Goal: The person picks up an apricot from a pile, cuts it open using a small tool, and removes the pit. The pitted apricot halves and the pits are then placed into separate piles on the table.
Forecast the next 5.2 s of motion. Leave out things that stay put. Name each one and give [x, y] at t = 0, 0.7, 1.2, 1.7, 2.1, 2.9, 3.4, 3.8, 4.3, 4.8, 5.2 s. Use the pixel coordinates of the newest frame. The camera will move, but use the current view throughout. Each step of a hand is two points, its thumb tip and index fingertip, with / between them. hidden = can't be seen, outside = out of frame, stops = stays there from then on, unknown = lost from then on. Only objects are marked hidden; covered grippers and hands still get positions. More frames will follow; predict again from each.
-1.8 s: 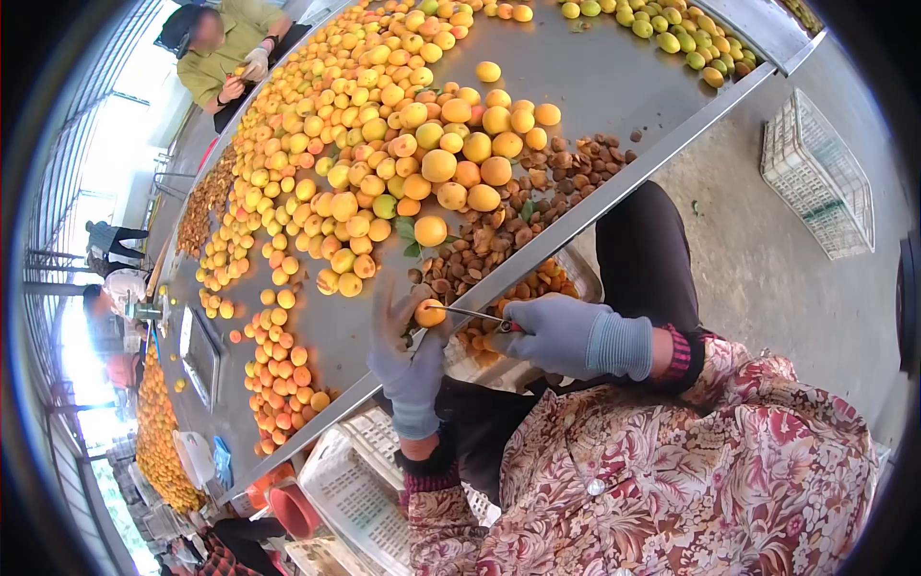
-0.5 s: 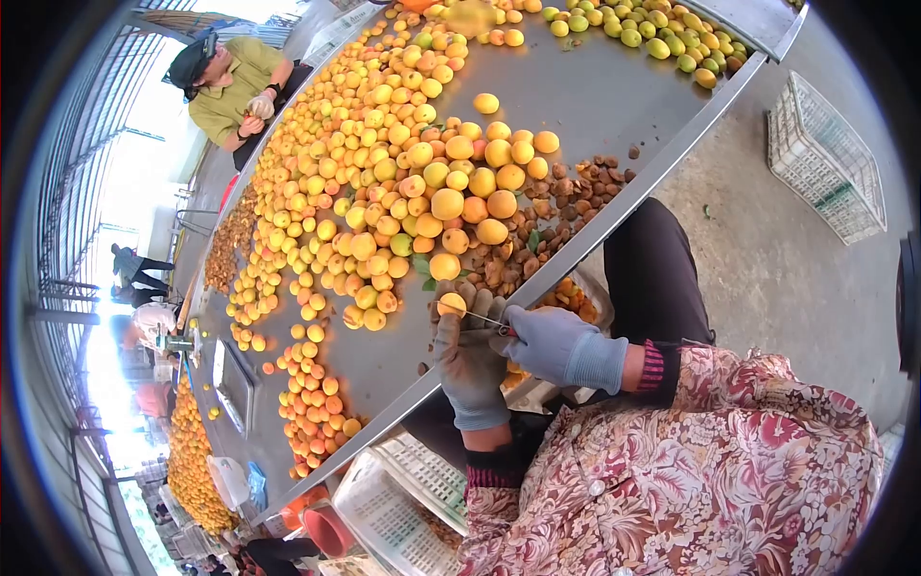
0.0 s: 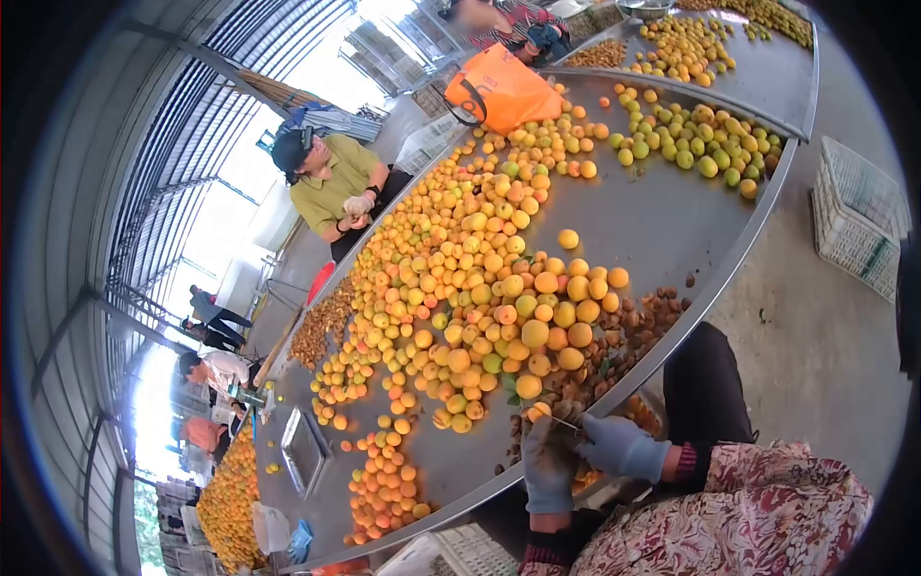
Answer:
red-handled curved knife: [580, 431] [561, 413] [579, 410] [583, 405] [596, 413] [576, 435] [580, 422] [578, 421] [592, 412] [601, 417] [593, 413]
small orange apricot: [538, 413] [540, 422] [554, 443] [553, 437] [540, 448] [570, 443] [573, 438] [575, 434] [577, 429] stops
left hand: [533, 418]/[554, 403] [523, 427]/[544, 412] [536, 440]/[559, 432] [526, 433]/[553, 430] [521, 446]/[556, 447] [554, 438]/[588, 431] [568, 437]/[595, 431] [558, 436]/[574, 424] [568, 440]/[575, 432] [577, 445]/[583, 428] [576, 430]/[580, 426]
right hand: [571, 445]/[586, 431] [553, 428]/[552, 410] [562, 435]/[564, 432] [569, 426]/[561, 427] [586, 435]/[575, 432] [571, 457]/[569, 430] [584, 450]/[582, 422] [584, 448]/[578, 421] [583, 444]/[577, 422] [581, 445]/[585, 431] [579, 428]/[591, 414]

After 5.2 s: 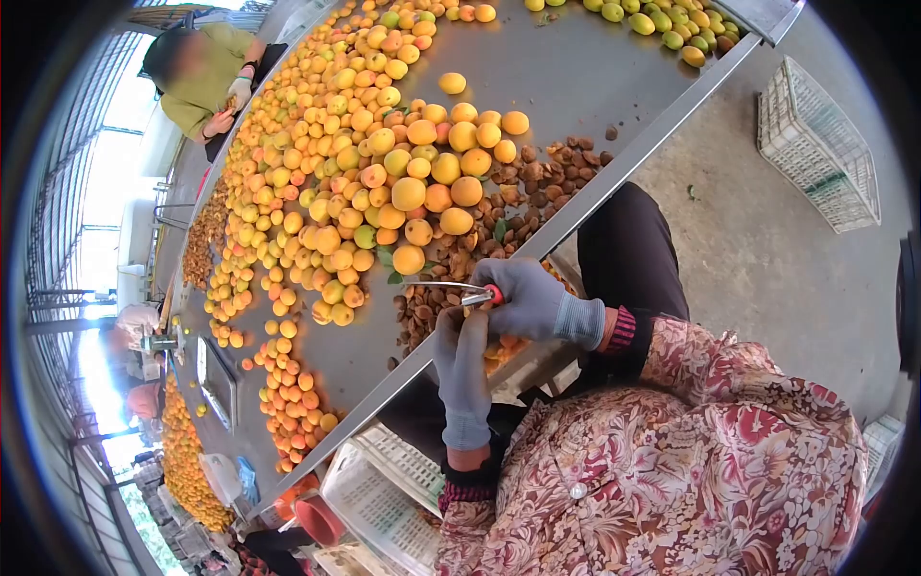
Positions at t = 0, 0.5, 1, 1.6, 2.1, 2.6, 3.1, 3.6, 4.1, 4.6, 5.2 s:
red-handled curved knife: [488, 294] [488, 283] [513, 299] [520, 306] [518, 292] [506, 293] [510, 294] [531, 187] [509, 202] [525, 169] [527, 159]
small orange apricot: [477, 310] [476, 301] [502, 326] hidden hidden hidden hidden hidden hidden hidden hidden
large yellow apricot: [409, 259] [409, 259] [409, 259] [387, 266] [378, 306] [397, 329] [408, 325] [488, 315] [491, 306] [486, 281] [487, 280]
left hand: [466, 318]/[473, 311] [457, 308]/[470, 319] [401, 303]/[395, 302] [399, 276]/[375, 253] [392, 330]/[353, 285] [404, 351]/[364, 303] [425, 337]/[373, 297] [502, 344]/[474, 288] [510, 317]/[477, 273] [498, 292]/[457, 235] [501, 292]/[453, 240]
right hand: [471, 315]/[486, 295] [475, 325]/[489, 301] [508, 344]/[488, 323] [518, 344]/[495, 319] [518, 319]/[514, 309] [494, 312]/[496, 316] [480, 315]/[471, 322] [485, 190]/[444, 196] [462, 206]/[445, 207] [521, 132]/[481, 142] [510, 141]/[465, 167]

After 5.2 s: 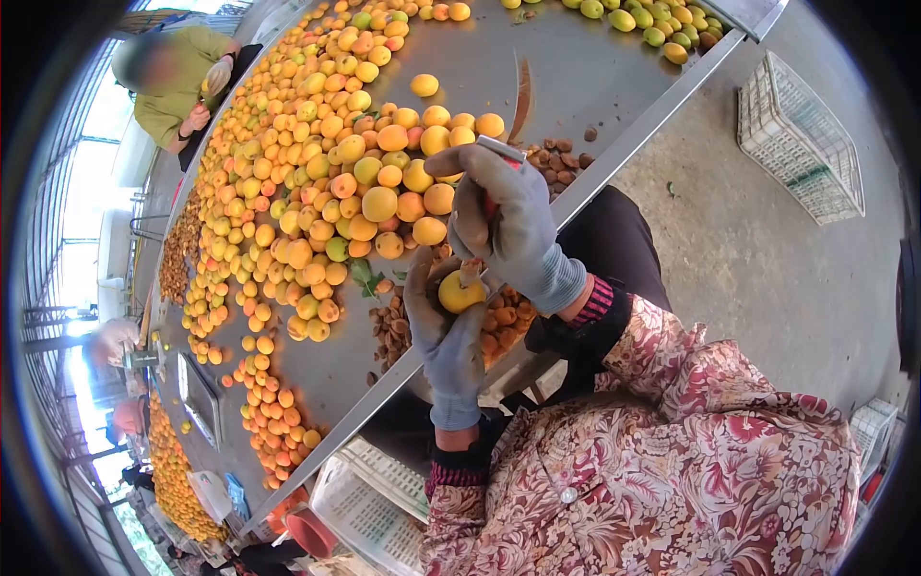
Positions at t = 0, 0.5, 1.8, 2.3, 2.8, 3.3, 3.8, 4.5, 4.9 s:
red-handled curved knife: [501, 167] [457, 210] [469, 214] [492, 199] [474, 339] [478, 346] [470, 344] [460, 333] [458, 330]
large yellow apricot: [462, 292] [462, 295] [469, 312] [450, 307] [387, 318] [395, 331] [397, 326] [408, 306] [404, 305]
left hand: [477, 304]/[426, 252] [474, 298]/[421, 250] [478, 335]/[421, 274] [469, 321]/[401, 262] [401, 334]/[346, 286] [415, 341]/[352, 299] [412, 334]/[368, 294] [391, 322]/[410, 286] [387, 317]/[409, 287]
right hand: [483, 149]/[435, 177] [456, 162]/[429, 183] [418, 225]/[414, 237] [491, 142]/[455, 151] [467, 358]/[464, 348] [477, 370]/[491, 345] [471, 365]/[491, 347] [462, 353]/[476, 331] [460, 351]/[472, 322]

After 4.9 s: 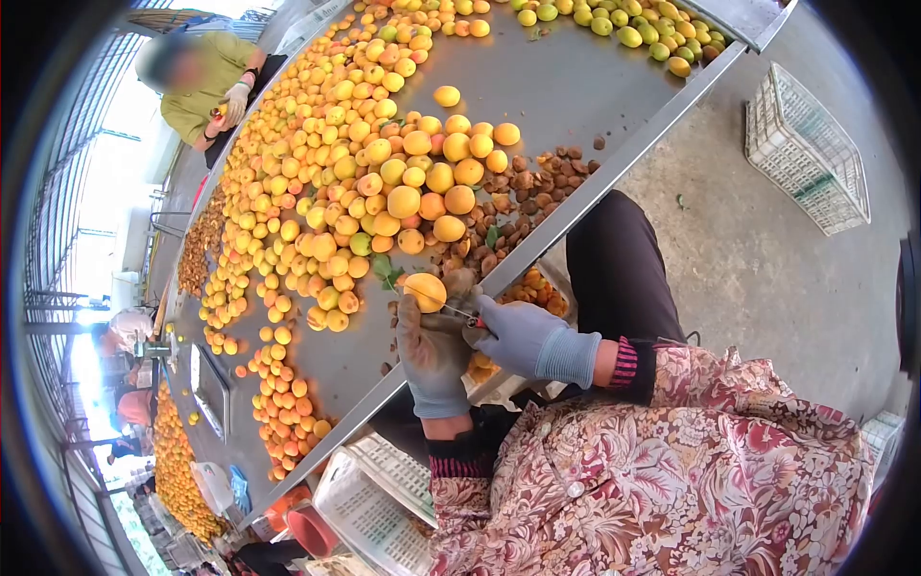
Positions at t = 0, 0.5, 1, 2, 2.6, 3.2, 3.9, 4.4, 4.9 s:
red-handled curved knife: [473, 320] [477, 314] [478, 304] [481, 298] [517, 266] [483, 258] [477, 257] [482, 247] [503, 317]
large yellow apricot: [423, 292] [432, 287] [435, 276] [447, 271] [419, 286] [472, 305] [456, 301] [446, 298] [405, 328]
left hand: [407, 302]/[429, 277] [410, 296]/[437, 273] [417, 288]/[448, 266] [420, 274]/[473, 259] [408, 294]/[439, 268] [499, 308]/[445, 285] [465, 296]/[455, 292] [399, 280]/[432, 290] [382, 344]/[402, 302]
right hand: [475, 339]/[486, 313] [477, 337]/[494, 318] [477, 329]/[492, 309] [479, 320]/[496, 302] [491, 276]/[494, 296] [458, 268]/[454, 288] [440, 259]/[456, 289] [462, 261]/[457, 297] [486, 340]/[476, 330]

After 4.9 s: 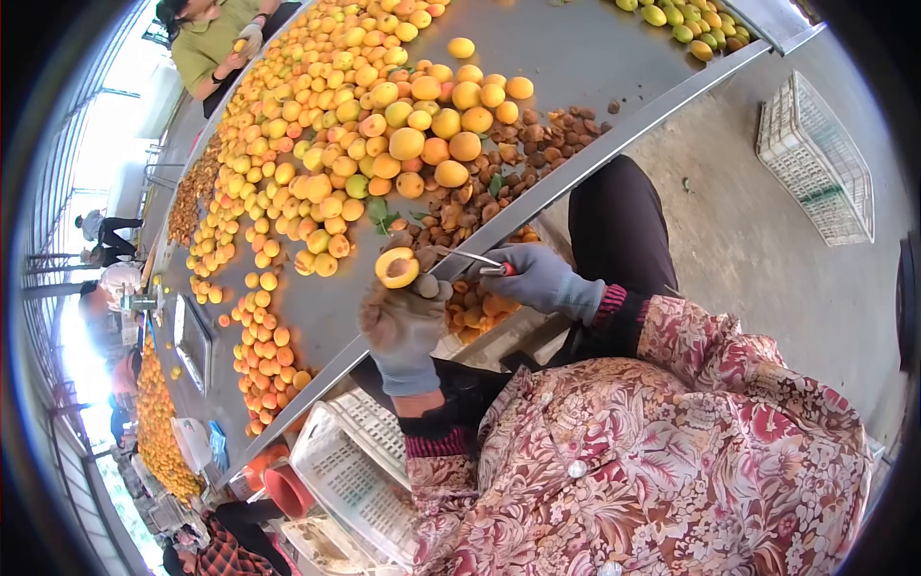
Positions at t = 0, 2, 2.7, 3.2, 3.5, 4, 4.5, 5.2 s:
red-handled curved knife: [502, 268] [457, 104] [455, 109] [475, 139] [448, 115] [476, 145] [453, 101] [503, 152]
large yellow apricot: [397, 268] [431, 217] [431, 219] [422, 221] [431, 219] [423, 223] [410, 219] [404, 224]
left hand: [371, 284]/[396, 241] [425, 208]/[417, 197] [416, 208]/[421, 210] [425, 214]/[408, 199] [437, 220]/[422, 207] [429, 220]/[411, 199] [383, 208]/[417, 197] [382, 211]/[422, 200]
right hand: [482, 291]/[472, 280] [426, 114]/[411, 106] [414, 129]/[401, 122] [451, 131]/[439, 119] [416, 126]/[400, 114] [451, 136]/[444, 129] [419, 118]/[407, 119] [484, 157]/[466, 169]

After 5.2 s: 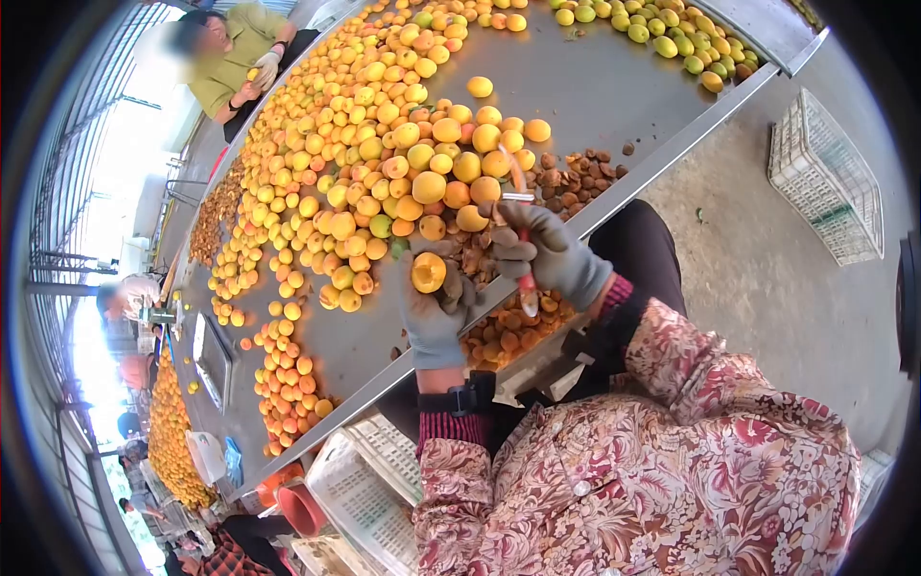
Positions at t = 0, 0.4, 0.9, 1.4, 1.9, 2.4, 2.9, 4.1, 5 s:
red-handled curved knife: [521, 206] [545, 188] [567, 188] [599, 189] [589, 196] [561, 200] [532, 312] [522, 331] [511, 317]
large orange apricot: [472, 217] [472, 217] [472, 217] [472, 217] [464, 214] [445, 265] [416, 302] [429, 317] [432, 303]
left hand: [407, 259]/[445, 250] [421, 270]/[415, 262] [411, 270]/[398, 245] [510, 325]/[503, 311] [476, 225]/[451, 219] [458, 285]/[424, 233] [427, 323]/[400, 271] [439, 332]/[431, 304] [416, 332]/[418, 272]
right hand: [504, 211]/[487, 222] [530, 204]/[527, 203] [548, 201]/[538, 209] [575, 194]/[560, 196] [569, 203]/[554, 207] [534, 208]/[517, 222] [521, 330]/[509, 312] [521, 351]/[527, 326] [505, 340]/[525, 326]

